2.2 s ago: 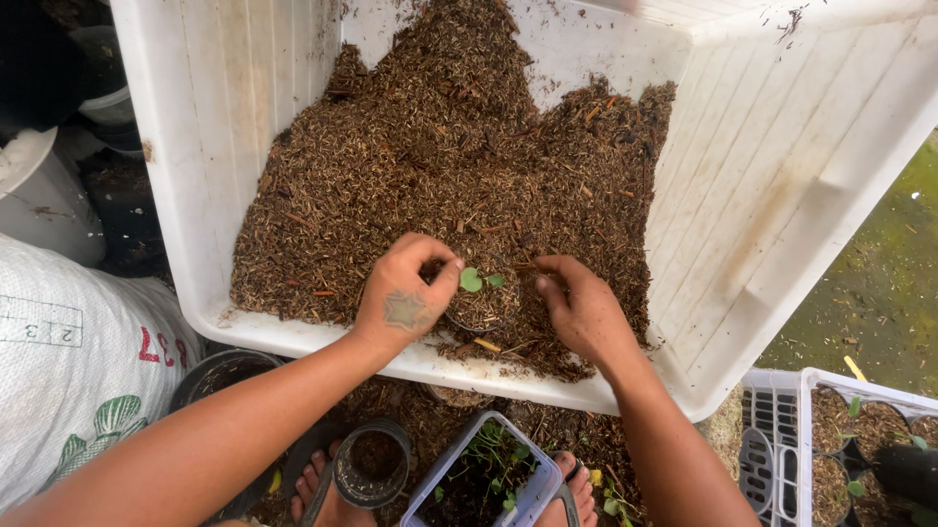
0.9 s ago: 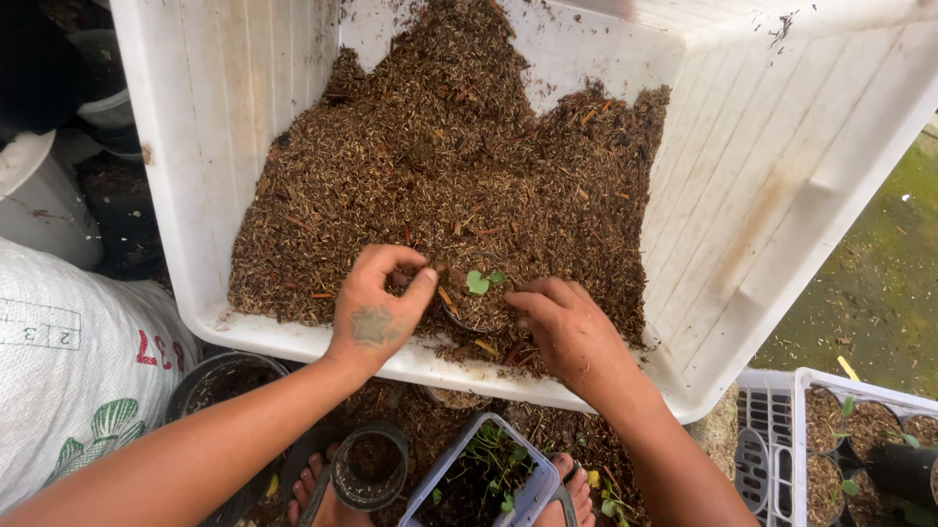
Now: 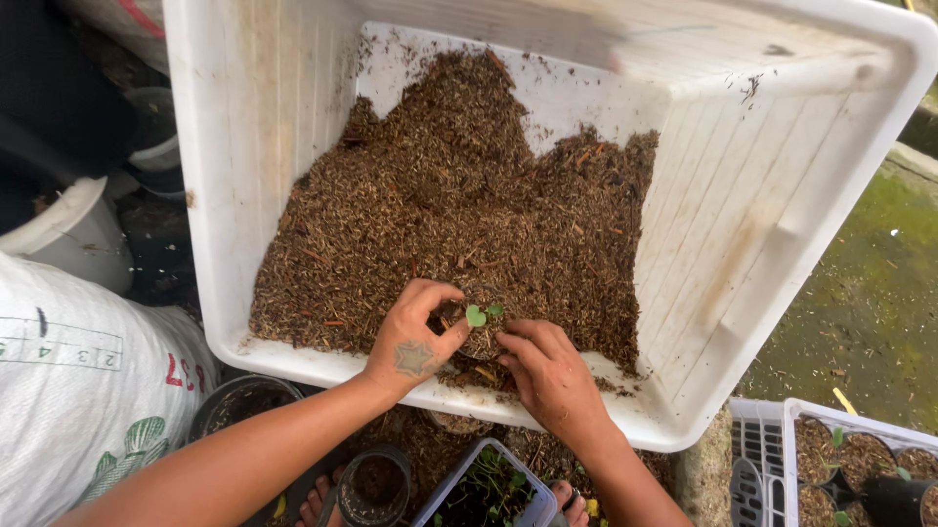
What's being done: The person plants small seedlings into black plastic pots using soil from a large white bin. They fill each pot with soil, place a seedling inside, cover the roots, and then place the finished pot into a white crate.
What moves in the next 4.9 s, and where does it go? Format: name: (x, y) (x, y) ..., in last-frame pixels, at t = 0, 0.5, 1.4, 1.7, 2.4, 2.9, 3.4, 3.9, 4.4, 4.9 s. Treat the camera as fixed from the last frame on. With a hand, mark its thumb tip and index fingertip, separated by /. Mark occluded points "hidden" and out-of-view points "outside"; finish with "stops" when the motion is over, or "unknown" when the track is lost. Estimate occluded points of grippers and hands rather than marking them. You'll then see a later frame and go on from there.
small black pot with soil and seedling: (479, 331) (481, 338) (498, 353) (504, 340) (496, 333) (501, 335) (498, 359) (487, 381) (498, 329) (508, 369)
left hand: (469, 323)/(458, 298) (472, 310)/(459, 297) (483, 313)/(473, 337) (476, 352)/(470, 321) (473, 379)/(458, 329) (465, 368)/(461, 344) (475, 382)/(461, 370) (472, 372)/(454, 395) (495, 461)/(458, 345) (493, 513)/(487, 376)
right hand: (503, 361)/(498, 333) (514, 335)/(519, 313) (534, 333)/(523, 317) (534, 347)/(537, 311) (500, 392)/(539, 325) (525, 392)/(546, 331) (515, 388)/(529, 340) (522, 382)/(516, 380) (610, 397)/(560, 336) (597, 457)/(525, 364)

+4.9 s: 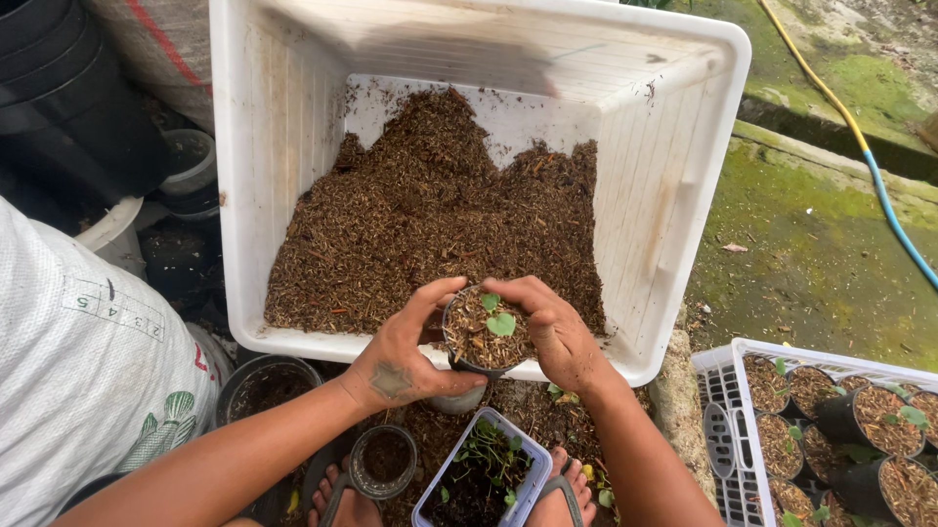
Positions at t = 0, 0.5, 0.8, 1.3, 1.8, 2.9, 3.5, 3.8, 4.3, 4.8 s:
small black pot with soil and seedling: (487, 331) (472, 315) (469, 304) (499, 320) (858, 400) (818, 424) stops
small black plastic pot without seedling: (384, 458) (384, 458) (384, 458) hidden hidden hidden (375, 455) (377, 465) (388, 466) (404, 393)
left hand: (476, 390)/(463, 290) (472, 368)/(439, 277) (475, 356)/(449, 301) (514, 367)/(496, 287) (419, 319)/(390, 268) (418, 319)/(398, 288) (381, 431)/(391, 424) (381, 434)/(389, 426) (387, 428)/(386, 427) (377, 442)/(385, 431)
right hand: (539, 316)/(491, 287) (508, 339)/(513, 305) (516, 332)/(516, 308) (588, 332)/(575, 319) (902, 426)/(906, 416) (868, 436)/(856, 437) (547, 441)/(537, 454) (484, 422)/(484, 405) (410, 437)/(417, 425) (410, 441)/(409, 427)

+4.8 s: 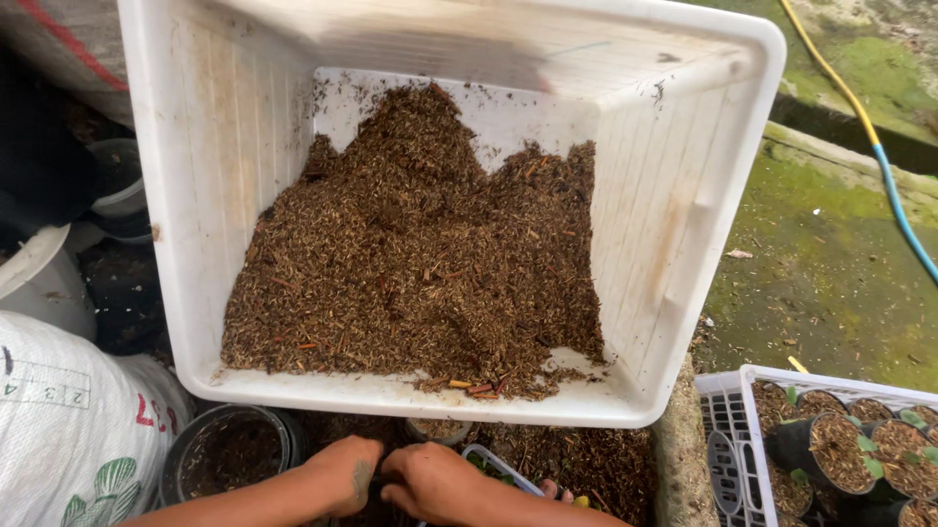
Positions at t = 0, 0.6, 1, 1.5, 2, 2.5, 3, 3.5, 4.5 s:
small black plastic pot without seedling: (382, 438) (403, 335) (420, 329) (421, 328) (422, 330) (420, 329) (425, 330) stops
left hand: (355, 490)/(364, 476) (378, 344)/(377, 300) (399, 330)/(392, 302) (393, 325)/(393, 310) (397, 331)/(393, 313) (397, 334)/(389, 315) (394, 330)/(385, 317) (376, 364)/(371, 355) (353, 345)/(349, 336)
right hand: (387, 497)/(388, 480) (441, 390)/(460, 322) (476, 332)/(470, 295) (449, 308)/(444, 283) (469, 314)/(467, 288) (471, 304)/(474, 278) (479, 324)/(474, 316) (493, 322)/(486, 312) (497, 326)/(490, 315)

